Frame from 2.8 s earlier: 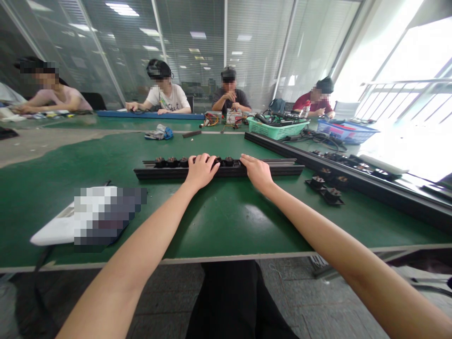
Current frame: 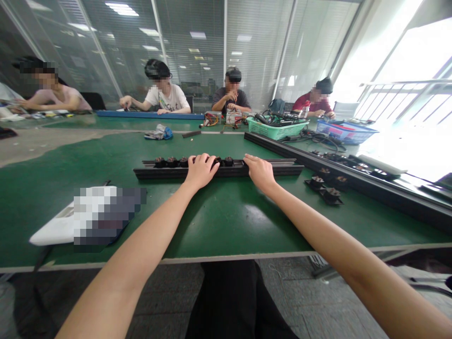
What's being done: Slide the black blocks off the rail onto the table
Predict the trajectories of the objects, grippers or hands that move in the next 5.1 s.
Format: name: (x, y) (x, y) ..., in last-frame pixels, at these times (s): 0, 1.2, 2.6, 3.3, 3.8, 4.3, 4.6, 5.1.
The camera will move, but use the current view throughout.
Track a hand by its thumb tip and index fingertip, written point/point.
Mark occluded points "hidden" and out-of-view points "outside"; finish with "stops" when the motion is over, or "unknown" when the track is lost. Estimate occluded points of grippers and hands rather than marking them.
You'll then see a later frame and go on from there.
right hand: (252, 166)/(241, 162) (252, 167)/(246, 163) (252, 166)/(248, 164) stops

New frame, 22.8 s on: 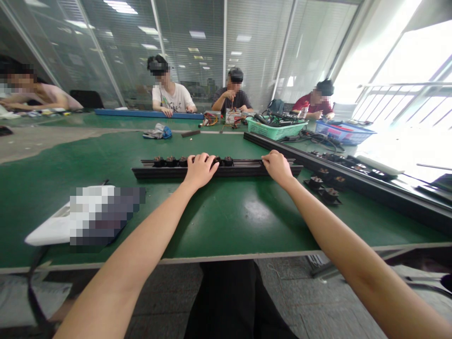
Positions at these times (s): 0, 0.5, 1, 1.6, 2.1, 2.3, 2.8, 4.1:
right hand: (265, 160)/(261, 161) (265, 160)/(261, 161) (268, 160)/(264, 160) (267, 160)/(265, 159) (269, 160)/(265, 159) (269, 160)/(267, 155) (269, 160)/(272, 160) (270, 160)/(272, 162)

